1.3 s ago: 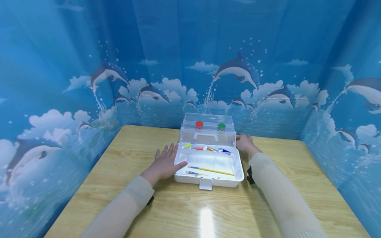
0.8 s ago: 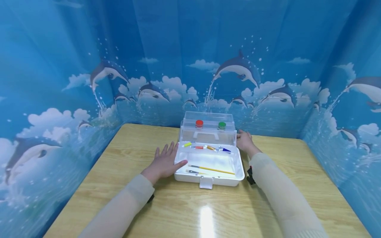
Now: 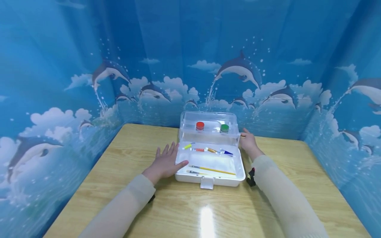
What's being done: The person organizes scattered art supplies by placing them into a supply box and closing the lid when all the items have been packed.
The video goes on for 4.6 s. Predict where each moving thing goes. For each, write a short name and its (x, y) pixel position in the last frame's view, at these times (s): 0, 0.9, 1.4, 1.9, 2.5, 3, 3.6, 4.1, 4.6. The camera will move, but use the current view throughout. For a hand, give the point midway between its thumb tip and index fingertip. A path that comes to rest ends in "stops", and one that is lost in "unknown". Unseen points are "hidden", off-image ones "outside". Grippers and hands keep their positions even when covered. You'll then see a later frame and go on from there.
right hand: (237, 135) (240, 133) (240, 132) (241, 133) (242, 134) (243, 136) (241, 137) (241, 138) (242, 142)

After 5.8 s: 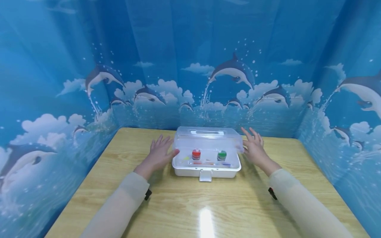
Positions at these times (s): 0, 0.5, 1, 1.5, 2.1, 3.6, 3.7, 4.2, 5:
left hand: (176, 144) (176, 147) (176, 150) (177, 153) unknown

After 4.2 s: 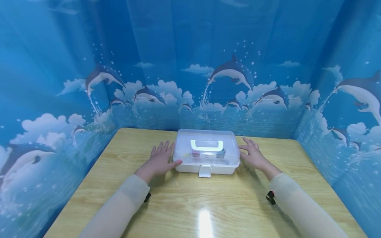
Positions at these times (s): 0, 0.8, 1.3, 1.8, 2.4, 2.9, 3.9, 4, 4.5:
left hand: (177, 151) (182, 144) (190, 139) stops
right hand: (237, 150) (245, 147) (232, 151) (218, 165) (213, 174) (212, 175) (210, 181) (211, 182) (209, 179)

